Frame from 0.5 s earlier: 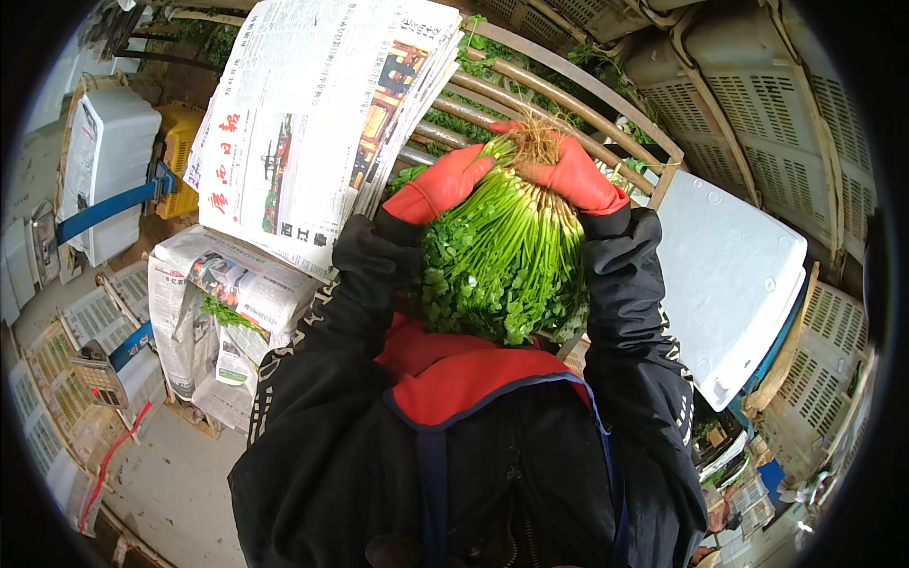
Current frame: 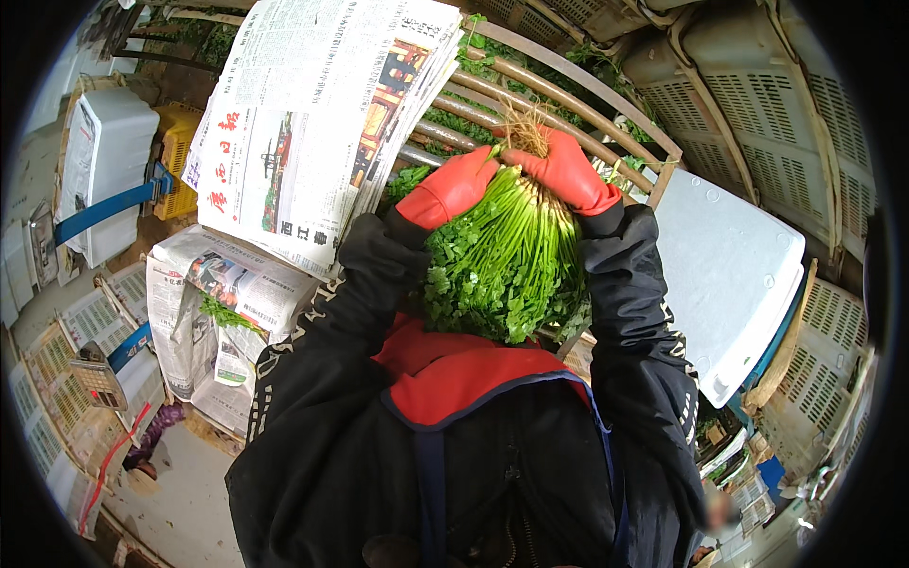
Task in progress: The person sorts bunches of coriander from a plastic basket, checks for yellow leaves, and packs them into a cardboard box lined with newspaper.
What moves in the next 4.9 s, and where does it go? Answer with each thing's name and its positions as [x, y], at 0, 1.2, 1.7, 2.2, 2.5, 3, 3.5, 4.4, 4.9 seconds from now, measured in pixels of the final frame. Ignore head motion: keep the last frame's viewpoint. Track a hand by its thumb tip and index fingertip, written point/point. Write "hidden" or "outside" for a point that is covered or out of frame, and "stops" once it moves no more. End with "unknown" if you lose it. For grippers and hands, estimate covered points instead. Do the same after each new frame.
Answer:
large bunch of coriander with roots: [506, 236] [505, 210] [563, 255] [617, 276] [574, 223] [572, 221] [620, 243] [520, 246] [522, 243]
left hand: [495, 163]/[491, 154] outside [550, 190]/[577, 150] [543, 79]/[556, 64] [484, 15]/outside [521, 111]/[531, 91] [589, 119]/[600, 109] [540, 215]/[525, 197] [520, 208]/[504, 187]
right hand: [511, 156]/[507, 135] [552, 182]/[555, 144] [508, 262]/[500, 231] [629, 309]/[662, 275] [605, 243]/[628, 218] [567, 262]/[577, 239] [620, 267]/[649, 243] [546, 147]/[546, 145] [566, 225]/[604, 189]

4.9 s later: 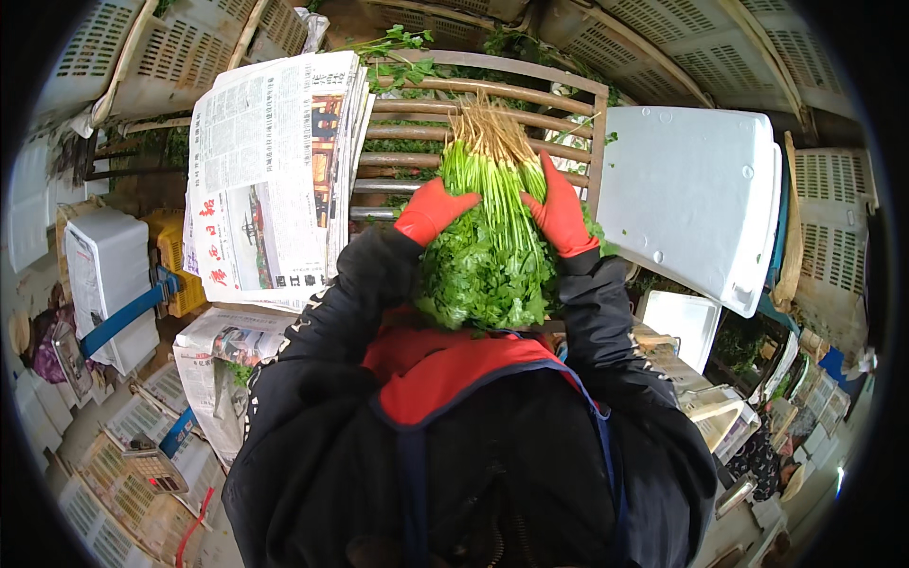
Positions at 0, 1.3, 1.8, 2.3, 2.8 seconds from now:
left hand: [476, 197]/[458, 185] [546, 240]/[554, 206] [453, 200]/[426, 167] [521, 246]/[530, 225] [465, 213]/[446, 177]
right hand: [522, 196]/[545, 150] [602, 68]/[591, 61] [560, 196]/[572, 167] [536, 186]/[543, 182] [573, 166]/[581, 147]

